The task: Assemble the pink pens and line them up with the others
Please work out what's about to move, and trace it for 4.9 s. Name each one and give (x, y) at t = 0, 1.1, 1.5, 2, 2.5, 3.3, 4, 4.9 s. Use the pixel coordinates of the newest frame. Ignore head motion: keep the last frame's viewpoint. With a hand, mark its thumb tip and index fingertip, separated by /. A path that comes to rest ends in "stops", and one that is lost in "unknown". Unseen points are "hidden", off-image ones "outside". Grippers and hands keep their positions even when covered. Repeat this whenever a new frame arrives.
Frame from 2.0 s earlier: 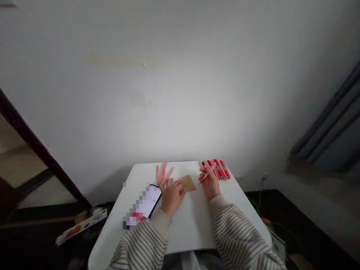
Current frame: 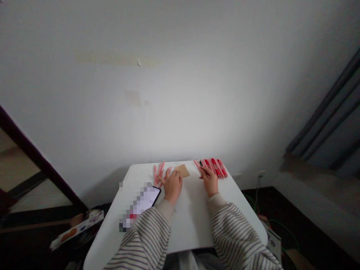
pink pen: (202, 170) (195, 174) (199, 178) (200, 177) (204, 172) (203, 172) (198, 168) (198, 168)
left hand: (180, 177)/(182, 174) (187, 174)/(188, 172) (193, 173)/(190, 168) (198, 172)/(195, 172) (201, 168)/(197, 168) (200, 168)/(198, 168) (199, 172)/(197, 170) (189, 173)/(188, 171)
right hand: (200, 169)/(200, 167) (204, 178)/(200, 176) (212, 174)/(210, 172) (218, 172)/(216, 171) (219, 170)/(218, 170) (216, 171)/(217, 169) (217, 173)/(216, 170) (207, 172)/(205, 168)

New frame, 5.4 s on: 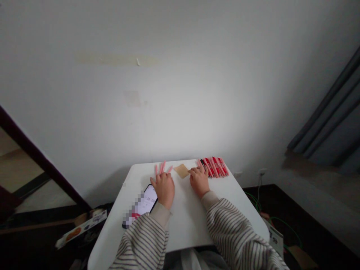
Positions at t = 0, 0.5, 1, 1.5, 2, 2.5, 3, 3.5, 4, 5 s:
pink pen upper barrel: (167, 175) (168, 174) (169, 172) (178, 178) stops
pink pen lower barrel: (170, 170) (170, 170) (173, 168) (186, 174) (188, 177) stops
left hand: (170, 178)/(171, 175) (166, 179)/(170, 176) (167, 177)/(170, 173) (177, 179)/(180, 174) (179, 180)/(181, 175) (178, 179)/(178, 178) (175, 178)/(178, 178) (178, 180)/(177, 175) (175, 179)/(177, 180) (180, 182)/(178, 178)

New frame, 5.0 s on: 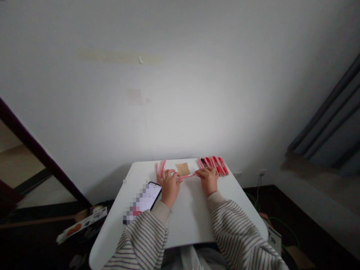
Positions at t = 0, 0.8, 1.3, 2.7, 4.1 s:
pink pen upper barrel: (181, 178) (181, 178) (181, 178) (180, 177) (170, 174)
left hand: (181, 180)/(180, 176) (181, 178)/(180, 177) (181, 180)/(180, 176) (178, 177)/(178, 179) (172, 177)/(169, 177)

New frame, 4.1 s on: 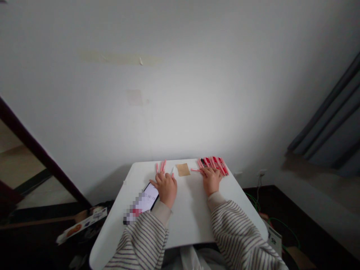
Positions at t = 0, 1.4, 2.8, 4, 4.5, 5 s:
pink pen lower barrel: (197, 171) (190, 178) (189, 174) (190, 174) (191, 176) (191, 178)
left hand: (172, 178)/(169, 178) (183, 181)/(182, 180) (179, 176)/(180, 175) (182, 181)/(181, 181) (184, 182)/(184, 178) (186, 181)/(186, 180)
right hand: (202, 169)/(200, 169) (195, 176)/(192, 175) stops

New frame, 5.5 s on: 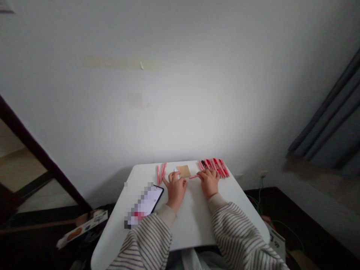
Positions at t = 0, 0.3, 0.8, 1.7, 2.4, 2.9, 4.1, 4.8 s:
pink pen lower barrel: (193, 177) (193, 177) (193, 178) (197, 187) (196, 187) (192, 185) stops
white pen refill: (174, 171) (174, 171) (174, 171) (174, 171) (174, 171) (174, 172) (183, 171) (190, 178)
left hand: (186, 183)/(186, 182) (186, 184)/(186, 184) (187, 183)/(186, 184) (176, 182)/(176, 178) (175, 181)/(172, 179) (174, 181)/(171, 180) (178, 179)/(176, 179) (183, 181)/(183, 179)
right hand: (200, 175)/(197, 174) (200, 175)/(197, 174) (199, 175)/(197, 174) (198, 180)/(195, 181) (196, 180)/(193, 180) (193, 182)/(189, 178) (197, 178)/(195, 173) (193, 180)/(191, 177)

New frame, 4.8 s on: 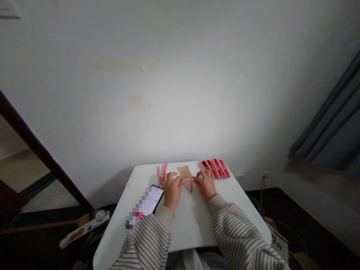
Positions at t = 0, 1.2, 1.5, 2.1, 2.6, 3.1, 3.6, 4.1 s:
left hand: (183, 182)/(183, 180) (177, 178)/(176, 178) (176, 178)/(175, 178) (174, 180)/(172, 180) (174, 181)/(171, 180) (178, 182)/(177, 178) (180, 181)/(182, 179) (178, 181)/(178, 180)

